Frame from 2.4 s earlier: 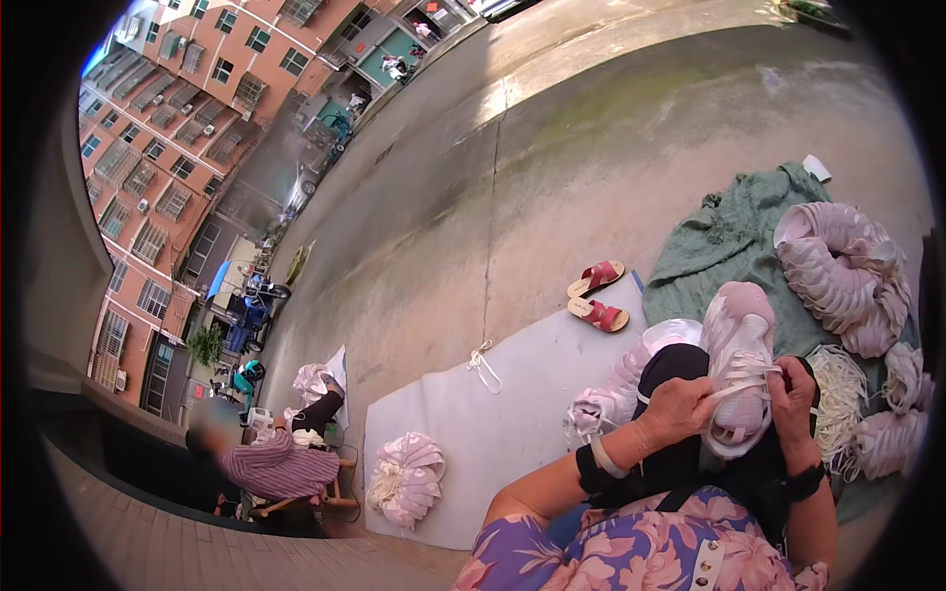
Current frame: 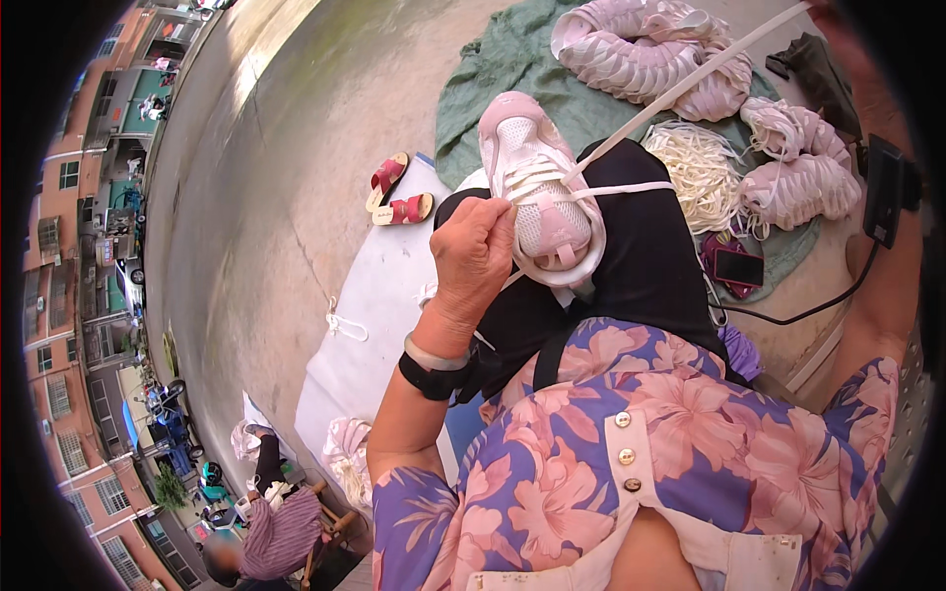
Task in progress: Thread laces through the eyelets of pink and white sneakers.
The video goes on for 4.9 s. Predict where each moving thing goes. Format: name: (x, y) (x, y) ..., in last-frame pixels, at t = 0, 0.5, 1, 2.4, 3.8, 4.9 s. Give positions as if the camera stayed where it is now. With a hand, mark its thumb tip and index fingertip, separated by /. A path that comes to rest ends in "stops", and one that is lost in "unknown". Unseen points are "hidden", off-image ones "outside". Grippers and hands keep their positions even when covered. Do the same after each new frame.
pink and white sneaker: (538, 192) (518, 187) (534, 182) (526, 174) (529, 176) (528, 183)
white shoelace: (569, 174) (549, 181) (560, 178) (583, 176) (526, 188) (523, 183)
left hand: (511, 210)/(508, 207) (573, 216)/(570, 212) (583, 255)/(581, 252) (570, 201)/(568, 185) (503, 213)/(502, 201) (499, 166)/(505, 163)

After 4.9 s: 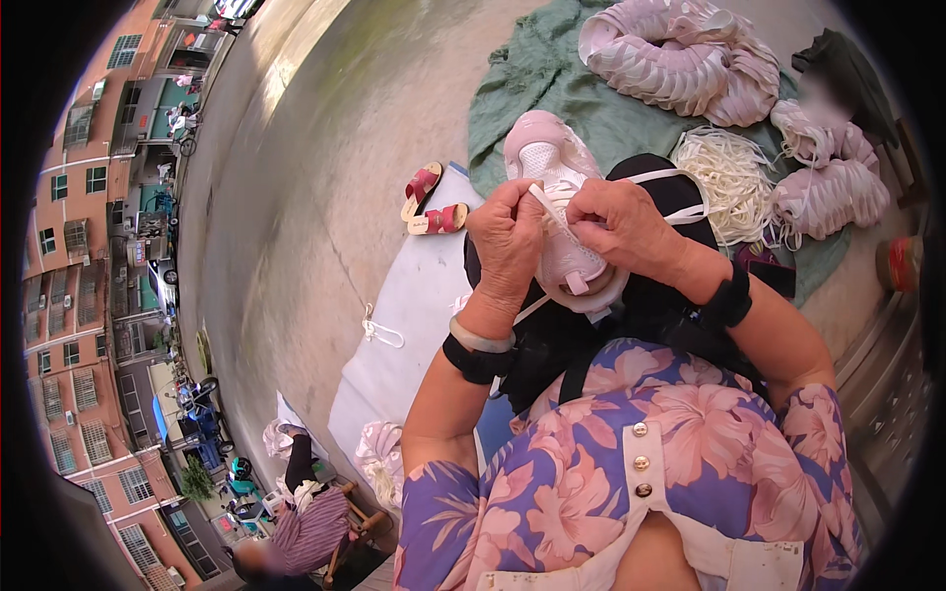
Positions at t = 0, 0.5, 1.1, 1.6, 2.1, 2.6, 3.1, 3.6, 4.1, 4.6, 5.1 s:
pink and white sneaker: (559, 207) (559, 208) (560, 212) (553, 198) (558, 193) (556, 188) (571, 203) (568, 198) (575, 197) (567, 193) (577, 203)
white shoelace: (554, 207) (553, 206) (557, 204) (553, 195) (579, 202) (568, 185) (581, 211) (572, 198) (590, 207) (581, 200) (583, 218)
left hand: (530, 189)/(536, 185) (531, 187)/(537, 180) (538, 186)/(540, 180) (541, 182)/(545, 175) (566, 191)/(570, 179) (636, 198)/(636, 177) (574, 246)/(561, 231) (563, 240)/(562, 224) (588, 244)/(572, 223) (576, 225)/(567, 220) (428, 264)/(427, 268)
right hand: (580, 225)/(578, 221) (579, 216)/(578, 216) (579, 213)/(585, 214) (581, 210)/(583, 209) (600, 224)/(603, 210) (603, 216)/(605, 203) (604, 224)/(604, 215) (601, 213)/(602, 208) (610, 226)/(612, 217) (603, 218)/(603, 208) (616, 227)/(618, 204)

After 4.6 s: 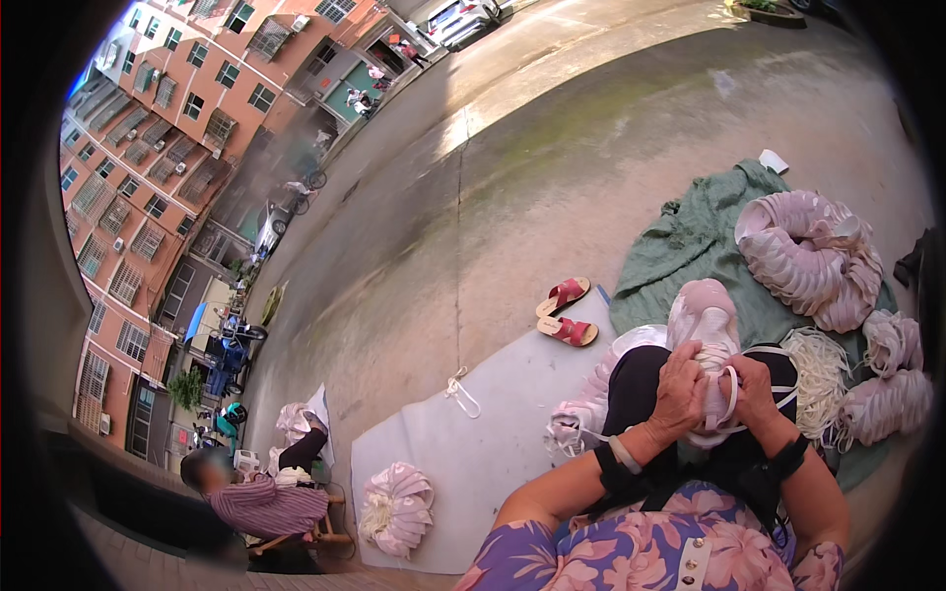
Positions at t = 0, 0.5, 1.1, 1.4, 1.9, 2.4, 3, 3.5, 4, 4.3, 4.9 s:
left hand: (704, 378)/(700, 372) (580, 362)/(577, 364) (673, 390)/(679, 363) (663, 379)/(671, 369) (570, 391)/(576, 385) (670, 392)/(673, 372) (686, 383)/(689, 374) (691, 383)/(692, 377) (694, 382)/(692, 378) (683, 375)/(681, 369) (673, 373)/(672, 371)
right hand: (723, 379)/(725, 373) (731, 389)/(737, 372) (737, 378)/(735, 373) (793, 382)/(778, 384) (852, 418)/(836, 417) (744, 402)/(748, 381) (724, 376)/(720, 369) (724, 378)/(723, 373) (722, 380)/(724, 377) (717, 371)/(721, 365) (737, 398)/(741, 378)

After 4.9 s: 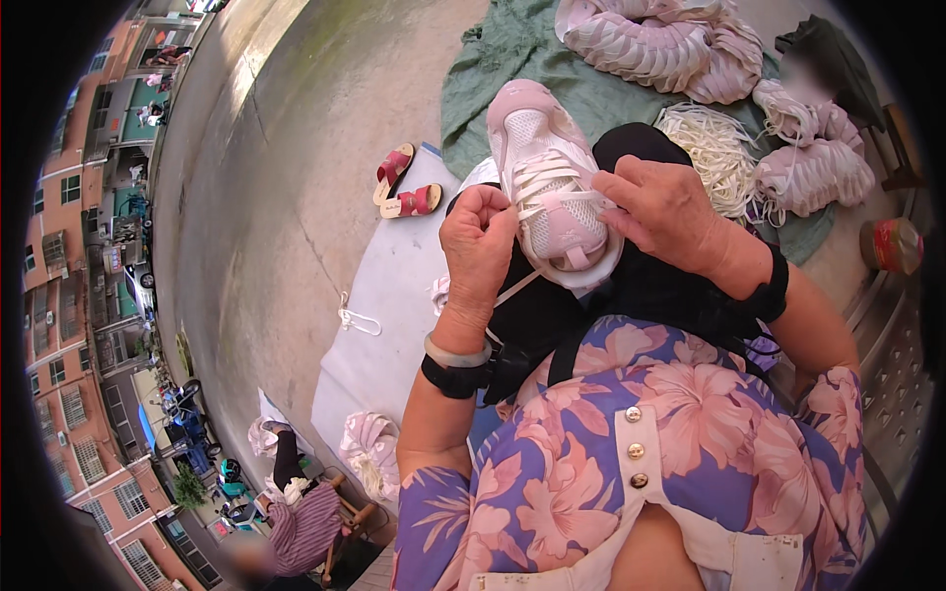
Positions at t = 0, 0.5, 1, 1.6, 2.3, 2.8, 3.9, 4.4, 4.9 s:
white shoelace: (547, 189) (551, 192) (556, 186) (565, 195) (564, 191) (564, 187) (558, 183) stops
left hand: (511, 211)/(509, 209) (501, 210)/(498, 204) (504, 207)/(502, 201) (509, 230)/(500, 213) (467, 260)/(460, 249) (309, 260)/(313, 271) (571, 226)/(569, 235) (574, 230)/(568, 231) (467, 200)/(479, 205)
right hand: (613, 212)/(606, 186) (639, 181)/(625, 172) (636, 186)/(633, 182) (698, 164)/(694, 157) (744, 149)/(741, 142) (805, 110)/(801, 114) (599, 180)/(601, 185) (595, 183)/(599, 183) (599, 187)/(614, 191)

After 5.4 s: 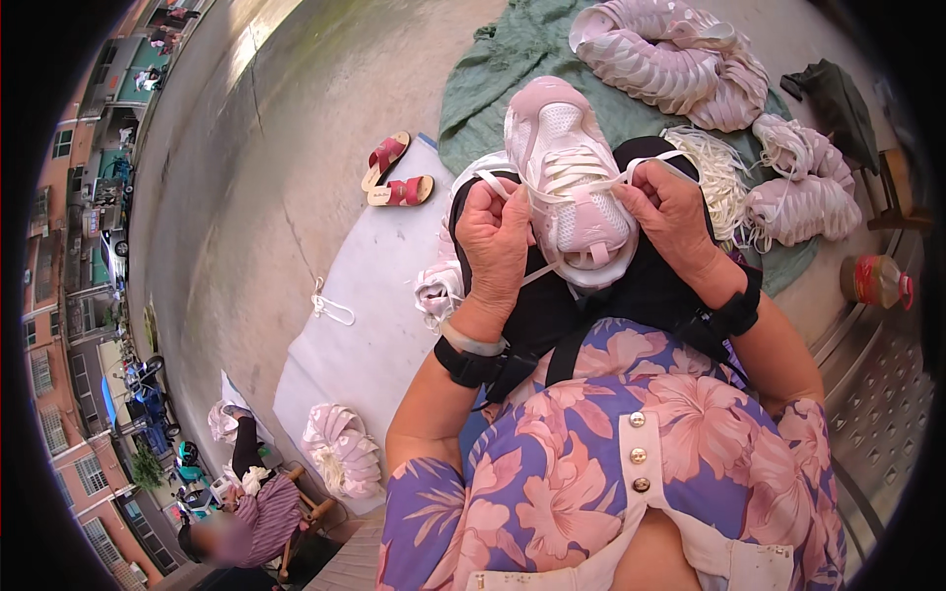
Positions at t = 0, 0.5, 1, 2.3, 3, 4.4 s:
left hand: (522, 188)/(519, 191) (530, 192)/(524, 192) (531, 197)/(525, 197) (551, 232)/(530, 201) (538, 225)/(534, 198) (522, 189)/(531, 173)
right hand: (619, 189)/(636, 191) (628, 194)/(640, 196) (634, 195)/(641, 196) (567, 223)/(574, 218) (596, 234)/(597, 229) (727, 240)/(727, 228)

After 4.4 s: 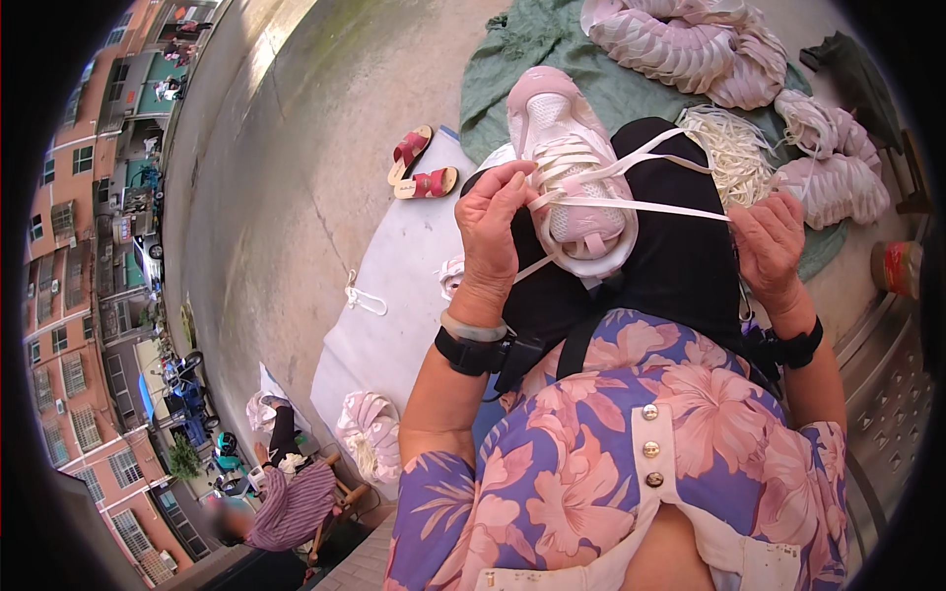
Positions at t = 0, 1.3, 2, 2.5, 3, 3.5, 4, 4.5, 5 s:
white shoelace: (573, 180) (601, 163) (595, 162) (579, 180) (574, 185) (575, 191) (582, 192) (587, 182) (556, 180)
left hand: (520, 181)/(531, 164) (604, 196)/(599, 174) (606, 192)/(598, 185) (438, 285)/(440, 287) (475, 262)/(466, 238) (521, 242)/(523, 229) (569, 279)/(562, 278) (595, 319)/(589, 308) (619, 359)/(606, 341)
right hand: (737, 223)/(734, 211) (626, 213)/(624, 171) (627, 210)/(621, 182) (629, 213)/(627, 189) (627, 212)/(622, 187) (676, 218)/(675, 208) (691, 199)/(692, 187) (684, 178)/(683, 159) (596, 201)/(587, 187)

